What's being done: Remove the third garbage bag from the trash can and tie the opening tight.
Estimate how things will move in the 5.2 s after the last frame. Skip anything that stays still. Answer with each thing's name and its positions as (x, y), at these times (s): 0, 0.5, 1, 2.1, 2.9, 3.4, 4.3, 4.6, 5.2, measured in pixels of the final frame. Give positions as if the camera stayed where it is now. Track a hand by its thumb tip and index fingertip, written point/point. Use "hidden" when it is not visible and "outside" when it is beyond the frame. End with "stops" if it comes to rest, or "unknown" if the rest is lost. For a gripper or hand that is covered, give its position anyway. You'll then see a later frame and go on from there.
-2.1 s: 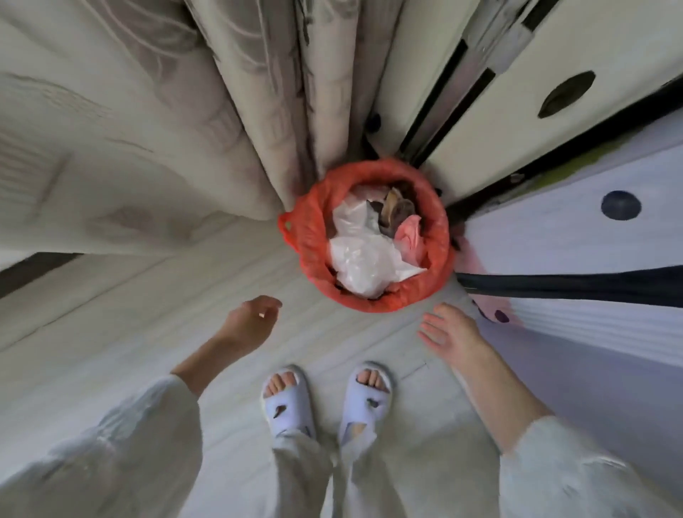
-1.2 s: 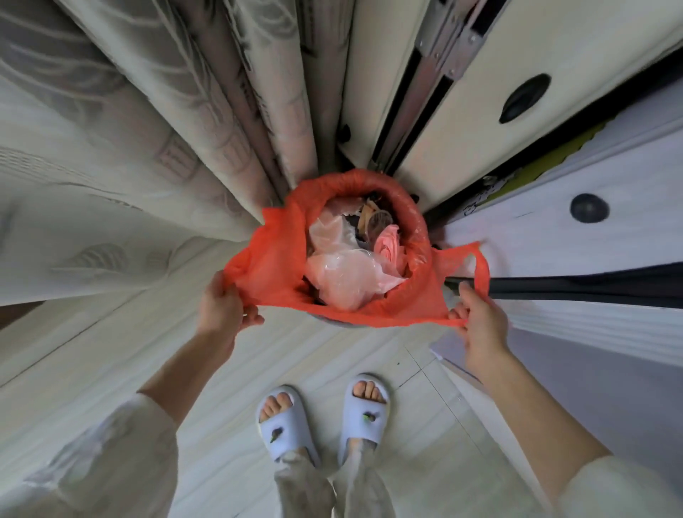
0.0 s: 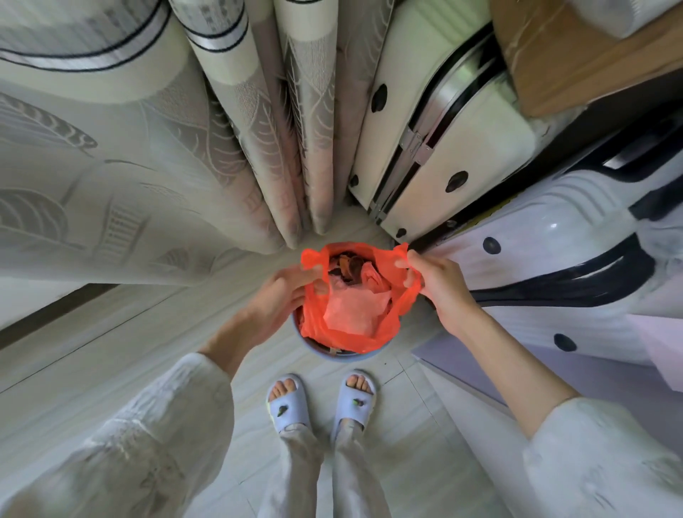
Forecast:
red plastic garbage bag: (354, 299) (345, 312) (321, 286) (328, 283) (320, 271) (319, 289) outside outside (230, 494)
left hand: (324, 271)/(328, 285) (286, 277)/(297, 279) (275, 275)/(276, 285) (295, 238)/(294, 245) (247, 248)/(254, 261) (274, 276)/(273, 297) outside outside (169, 508)/(173, 506)
right hand: (407, 250)/(394, 264) (394, 261)/(381, 263) (356, 256)/(350, 259) (332, 223)/(334, 224) (347, 217)/(341, 226) (379, 227)/(373, 250) outside outside (248, 441)/(257, 442)

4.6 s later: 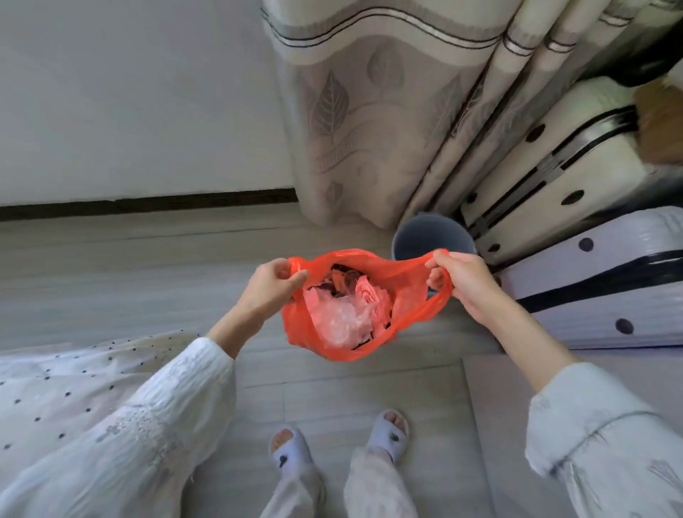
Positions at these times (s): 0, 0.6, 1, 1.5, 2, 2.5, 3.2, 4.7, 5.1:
red plastic garbage bag: (352, 304) (338, 330) (336, 329) (335, 342) (336, 341) (335, 334) (330, 335) (333, 328) (330, 334)
left hand: (305, 271)/(301, 282) (306, 311)/(308, 312) (312, 272)/(308, 272) (315, 293)/(300, 287) (323, 323)/(308, 292) (281, 291)/(291, 299) (313, 307)/(307, 294) (301, 290)/(307, 299) (308, 292)/(312, 299)
right hand: (434, 255)/(426, 267) (371, 295)/(373, 303) (360, 268)/(361, 268) (350, 304)/(375, 268) (367, 295)/(361, 297) (392, 288)/(380, 292) (343, 304)/(353, 295) (358, 285)/(353, 294) (338, 289)/(337, 294)

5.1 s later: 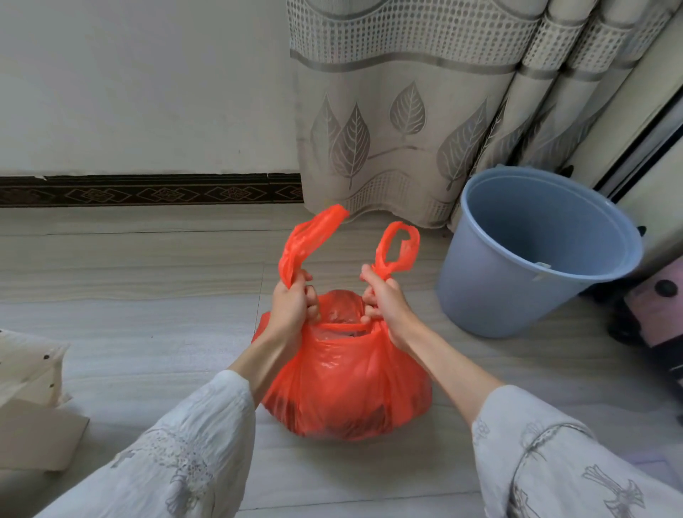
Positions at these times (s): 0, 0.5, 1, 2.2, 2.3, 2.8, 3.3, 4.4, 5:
red plastic garbage bag: (345, 368) (352, 386) (347, 394) (352, 383) (352, 382) (349, 372) (353, 373) (357, 382) (350, 385)
left hand: (301, 268)/(308, 279) (326, 275)/(332, 292) (345, 322)/(343, 334) (323, 300)/(316, 300) (330, 301)/(324, 289) (290, 256)/(277, 255) (282, 248)/(299, 263) (242, 270)/(268, 277) (288, 306)/(296, 304)
right hand: (363, 267)/(362, 277) (363, 296)/(368, 302) (379, 263)/(359, 289) (363, 300)/(349, 293) (368, 299)/(353, 287) (366, 287)/(354, 282) (374, 267)/(348, 284) (470, 278)/(448, 298) (393, 301)/(387, 321)

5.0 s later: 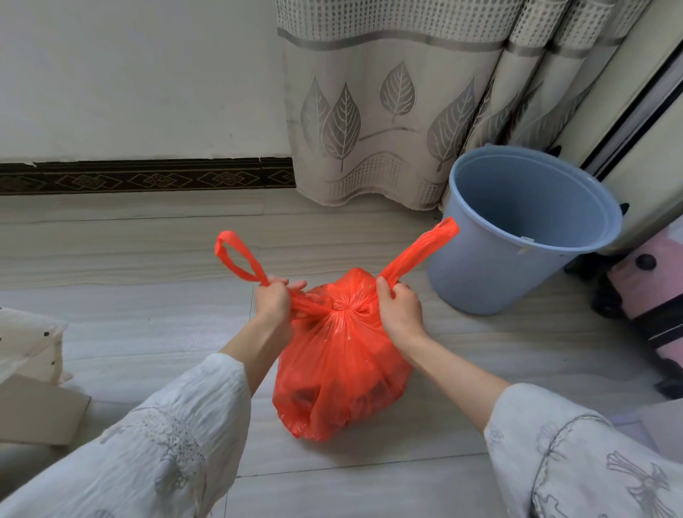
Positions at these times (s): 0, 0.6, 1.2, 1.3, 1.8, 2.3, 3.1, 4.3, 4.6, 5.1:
red plastic garbage bag: (343, 356) (371, 363) (356, 334) (349, 338) (333, 400) (353, 368) (356, 376) (364, 385) (364, 382) (371, 380)
left hand: (281, 283)/(289, 280) (385, 270)/(394, 271) (306, 206)/(312, 229) (305, 205)/(311, 228) (315, 262)/(311, 258) (336, 270)/(323, 295) (359, 340)/(360, 326) (366, 333)/(351, 343) (361, 319)/(357, 323) (377, 309)/(368, 317)
right hand: (383, 276)/(377, 296) (431, 281)/(435, 271) (364, 268)/(358, 270) (350, 280)/(342, 283) (321, 299)/(339, 328) (370, 288)/(364, 302) (366, 323)/(371, 325) (366, 321)/(364, 313) (369, 312)/(361, 307) (379, 297)/(386, 301)

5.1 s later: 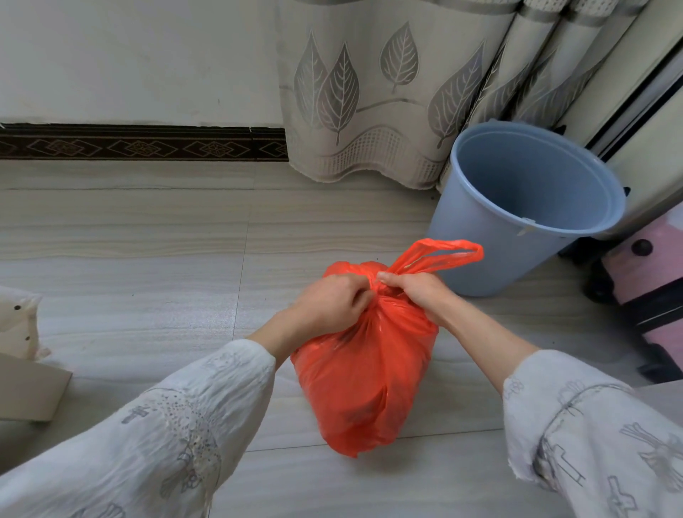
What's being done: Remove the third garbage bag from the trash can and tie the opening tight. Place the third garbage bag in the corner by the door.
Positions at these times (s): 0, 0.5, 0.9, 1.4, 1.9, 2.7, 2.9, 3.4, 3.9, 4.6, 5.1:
red plastic garbage bag: (363, 361) (367, 348) (357, 343) hidden hidden hidden hidden hidden hidden hidden hidden
left hand: (371, 289)/(361, 297) (386, 300)/(378, 310) (342, 339)/(332, 346) unknown
right hand: (373, 276)/(380, 282) (395, 267)/(403, 268) (388, 313)/(395, 314) unknown

